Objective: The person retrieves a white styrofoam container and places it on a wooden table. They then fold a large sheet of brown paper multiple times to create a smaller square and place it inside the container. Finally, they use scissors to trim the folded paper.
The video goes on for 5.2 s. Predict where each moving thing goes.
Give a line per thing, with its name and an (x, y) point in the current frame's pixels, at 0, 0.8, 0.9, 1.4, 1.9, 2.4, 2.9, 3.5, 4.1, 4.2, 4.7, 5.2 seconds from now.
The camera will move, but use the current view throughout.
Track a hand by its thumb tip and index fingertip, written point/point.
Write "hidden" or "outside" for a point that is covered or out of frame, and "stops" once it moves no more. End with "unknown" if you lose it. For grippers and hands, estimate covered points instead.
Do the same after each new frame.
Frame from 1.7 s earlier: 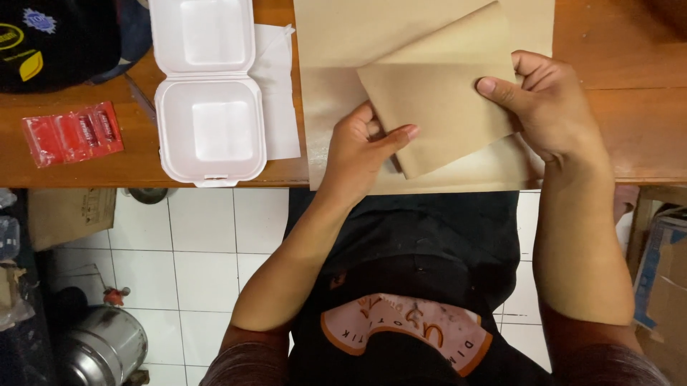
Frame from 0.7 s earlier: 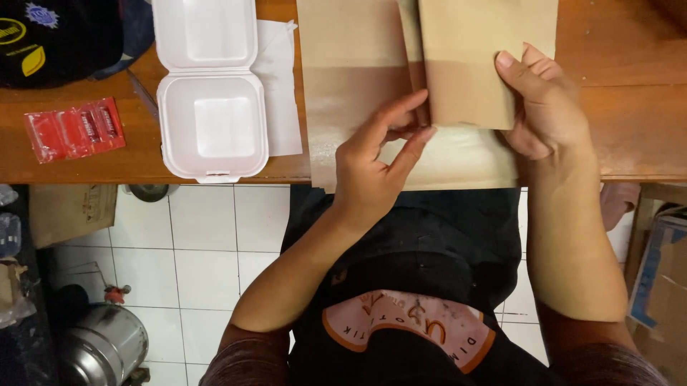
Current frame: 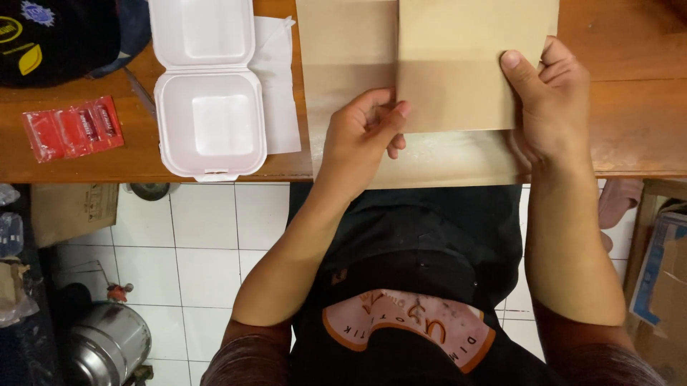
folded brown paper: (459, 64) (455, 94) (460, 91) (466, 126) (466, 130) (463, 170) (444, 184) (459, 173) (471, 147) (471, 144) (475, 158) (459, 116)
left hand: (407, 108)/(407, 106) (407, 70)/(397, 68) (414, 58)/(411, 48) (433, 92)/(431, 79) (422, 80)/(417, 111) (468, 117)/(476, 112) (441, 112)/(399, 147) (476, 121)/(476, 126) (417, 146)/(421, 134) (418, 153)/(419, 138) (415, 163)/(418, 151) (392, 113)/(391, 64)
right hand: (505, 54)/(510, 44) (498, 89)/(511, 75) (497, 94)/(510, 80) (524, 99)/(510, 44) (510, 95)/(527, 87) (493, 116)/(487, 115) (502, 158)/(507, 157) (478, 141)/(508, 162) (506, 116)/(507, 122) (505, 115)/(505, 116) (505, 115)/(500, 108) (528, 51)/(522, 42)

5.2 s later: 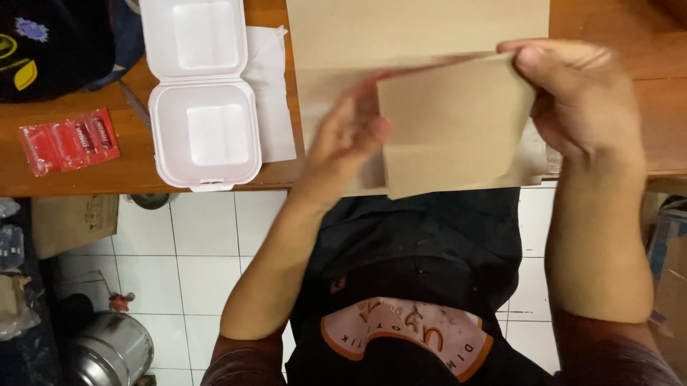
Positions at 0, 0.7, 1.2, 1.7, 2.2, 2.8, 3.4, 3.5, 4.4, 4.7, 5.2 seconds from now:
folded brown paper: (453, 123) (437, 125) (412, 152) (410, 118) (420, 115) (430, 141) (424, 142) (421, 143) (406, 116) (388, 116) (350, 109)
left hand: (384, 123)/(383, 75) (383, 138)/(374, 155) (373, 151)/(378, 139) (356, 155)/(362, 131) (359, 151)/(367, 137) (360, 151)/(363, 151) (351, 152)/(369, 147) (371, 154)/(362, 133) (399, 138)/(410, 128) (401, 140)/(399, 114) (372, 125)/(385, 98)
right hand: (519, 59)/(513, 49) (472, 124)/(462, 102) (443, 131)/(421, 75) (451, 119)/(476, 130) (461, 105)/(450, 80) (470, 116)/(493, 127) (456, 133)/(456, 110) (450, 139)/(450, 102) (428, 127)/(435, 124) (415, 130)/(414, 108) (405, 151)/(410, 166)

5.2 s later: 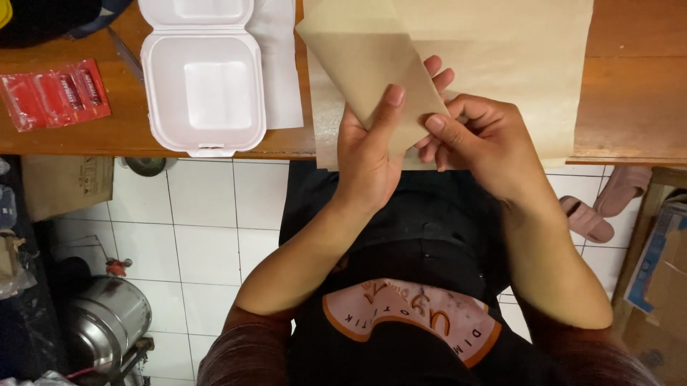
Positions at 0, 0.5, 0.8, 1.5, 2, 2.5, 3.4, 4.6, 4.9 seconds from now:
folded brown paper: (370, 70) (369, 68) (354, 66) (353, 70) (379, 88) (366, 81) (211, 98) (284, 55) (385, 70)
left hand: (397, 88)/(410, 59) (361, 71)/(404, 43) (360, 74)/(374, 47) (377, 78)/(381, 39) (371, 74)/(385, 59) (354, 122)/(354, 110) (229, 152)/(190, 127) (246, 136)/(238, 105) (353, 89)/(362, 95)
right hand: (428, 121)/(430, 139) (422, 130)/(441, 112) (424, 122)/(459, 90) (448, 103)/(455, 92) (413, 112)/(423, 115) (390, 90)/(399, 95) (218, 75)/(211, 63) (322, 37)/(318, 12) (424, 76)/(434, 46)

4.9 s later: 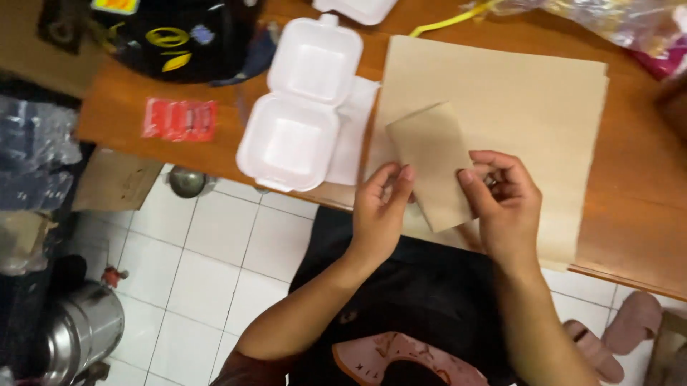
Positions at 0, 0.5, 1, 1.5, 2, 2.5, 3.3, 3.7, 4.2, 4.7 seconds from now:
folded brown paper: (435, 163) (549, 139) (537, 157) (490, 160) (523, 158) (533, 146) (540, 143) (563, 130) (531, 150) (532, 139)
left hand: (411, 170)/(415, 176) (534, 118)/(543, 127) (503, 145)/(505, 130) (486, 164)/(476, 165) (473, 164)/(481, 146) (476, 187)/(477, 126) (486, 163)/(483, 113) (472, 150)/(476, 137) (477, 149)/(484, 161) (470, 135)/(469, 117)
right hand: (462, 174)/(473, 156) (544, 162)/(553, 150) (567, 185)/(554, 179) (522, 168)/(528, 164) (568, 184)/(567, 189) (574, 168)/(570, 175) (586, 169)/(577, 174) (599, 168)/(600, 172) (572, 172)/(582, 175) (584, 161)/(589, 169)

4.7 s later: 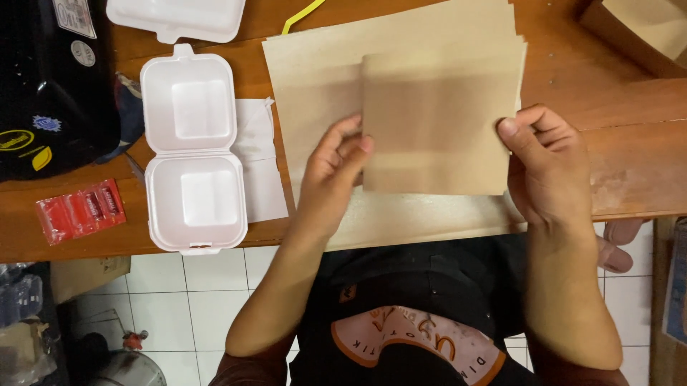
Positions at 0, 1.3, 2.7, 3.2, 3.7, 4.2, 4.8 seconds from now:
folded brown paper: (440, 120) (450, 112) (427, 130) (437, 201) (422, 148) (386, 158) (286, 163)
left hand: (369, 143)/(369, 115) (363, 136)/(356, 146) (370, 166)/(357, 188) (364, 159)/(374, 117) (394, 158)/(381, 126) (331, 169)/(348, 157) (172, 246)/(166, 220)
right hand: (503, 125)/(511, 132) (517, 187)/(525, 204) (490, 130)/(499, 113) (475, 142)/(488, 92) (452, 156)/(456, 124) (417, 155)/(429, 119) (316, 148)/(318, 113)

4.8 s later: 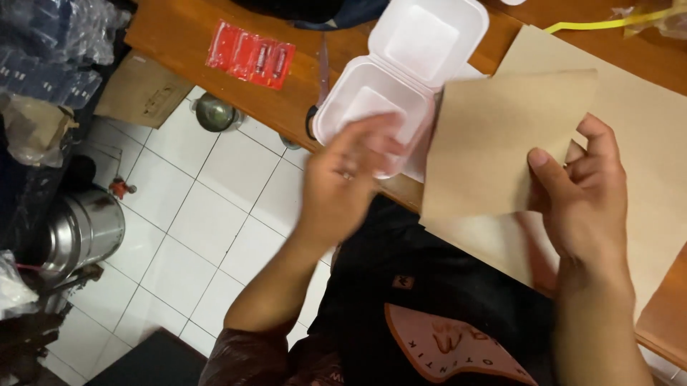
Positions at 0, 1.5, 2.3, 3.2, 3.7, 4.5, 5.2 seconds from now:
folded brown paper: (499, 145) (610, 166) (624, 187) outside outside outside (629, 157)
black-handled scissors: (322, 80) (612, 195) (660, 190) stops
left hand: (385, 148)/(397, 122) (580, 210)/(573, 196) (557, 170)/(562, 145) outside outside outside (629, 164)/(612, 131)
right hand: (537, 150)/(564, 123) (617, 255)/(623, 231) outside outside outside outside (682, 212)/(686, 205)

